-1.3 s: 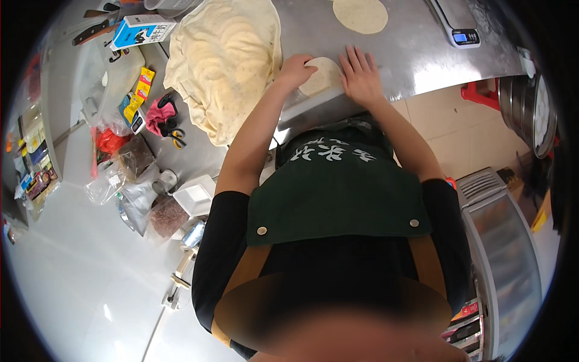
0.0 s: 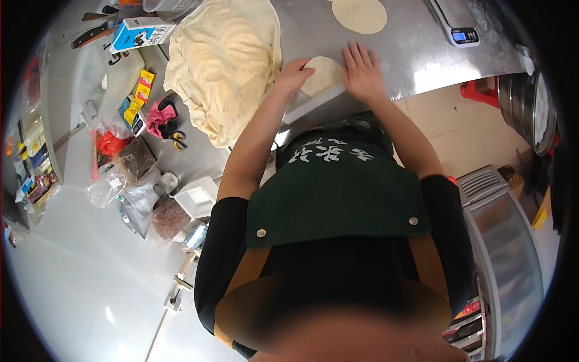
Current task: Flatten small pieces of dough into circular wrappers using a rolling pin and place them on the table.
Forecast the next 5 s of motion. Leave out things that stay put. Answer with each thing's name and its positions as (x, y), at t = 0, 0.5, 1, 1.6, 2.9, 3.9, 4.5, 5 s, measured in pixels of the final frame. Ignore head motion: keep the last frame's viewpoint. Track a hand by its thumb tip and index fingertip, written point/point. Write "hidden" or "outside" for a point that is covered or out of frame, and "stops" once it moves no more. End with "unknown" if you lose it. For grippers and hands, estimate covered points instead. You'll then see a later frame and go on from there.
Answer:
white rolling pin: (331, 93) (330, 81) (344, 106) (334, 96) (333, 92) (341, 111) (335, 93) (341, 99)
left hand: (314, 69)/(316, 64) (322, 74)/(316, 66) (313, 77)/(311, 70) (314, 72)/(313, 64) (315, 72)/(315, 63) (317, 74)/(313, 64) (315, 68)/(313, 66) (323, 76)/(319, 68)
right hand: (346, 68)/(348, 49) (328, 47)/(330, 26) (378, 99)/(373, 87) (350, 79)/(351, 61) (345, 70)/(346, 53) (374, 109)/(369, 96) (346, 76)/(348, 59) (356, 95)/(357, 74)

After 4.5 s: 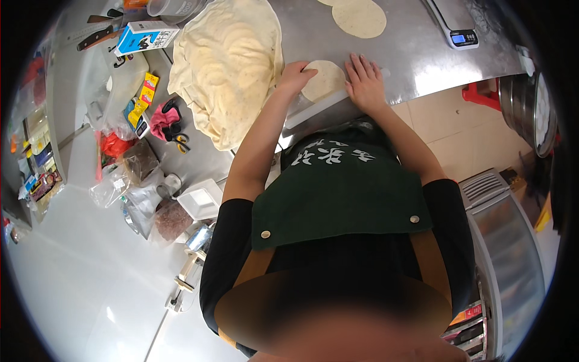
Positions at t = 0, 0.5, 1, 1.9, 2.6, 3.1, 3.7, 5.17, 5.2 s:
white rolling pin: (336, 97) (341, 103) (337, 100) (333, 82) (339, 108) (334, 101) (341, 112) stops
round dough wrapper: (322, 81) (325, 82) (327, 80) (327, 80) (322, 82) (322, 83) (327, 86) (335, 80) (333, 79)
left hand: (316, 73)/(314, 70) (324, 81)/(320, 73) (313, 80)/(310, 74) (321, 73)/(317, 68) (308, 82)/(306, 73) (313, 75)/(313, 67) (329, 85)/(326, 77) (326, 80)/(321, 73) (323, 80)/(319, 73)
right hand: (346, 80)/(349, 64) (357, 99)/(357, 78) (363, 92)/(360, 80) (333, 53)/(335, 32) (372, 102)/(368, 89) (351, 87)/(353, 70) (369, 106)/(364, 94) (376, 110)/(372, 99) (377, 110)/(374, 99)

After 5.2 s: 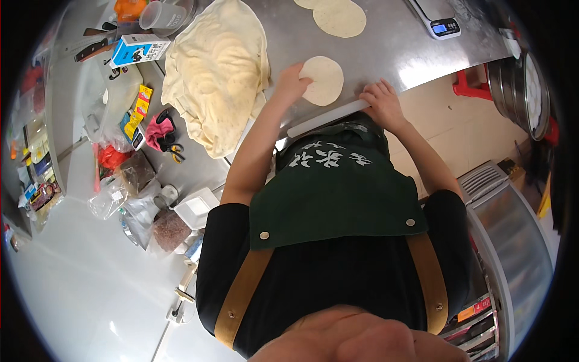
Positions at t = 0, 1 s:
white rolling pin: (334, 114) (323, 96)
right hand: (367, 108)/(362, 97) (332, 85)/(332, 64)

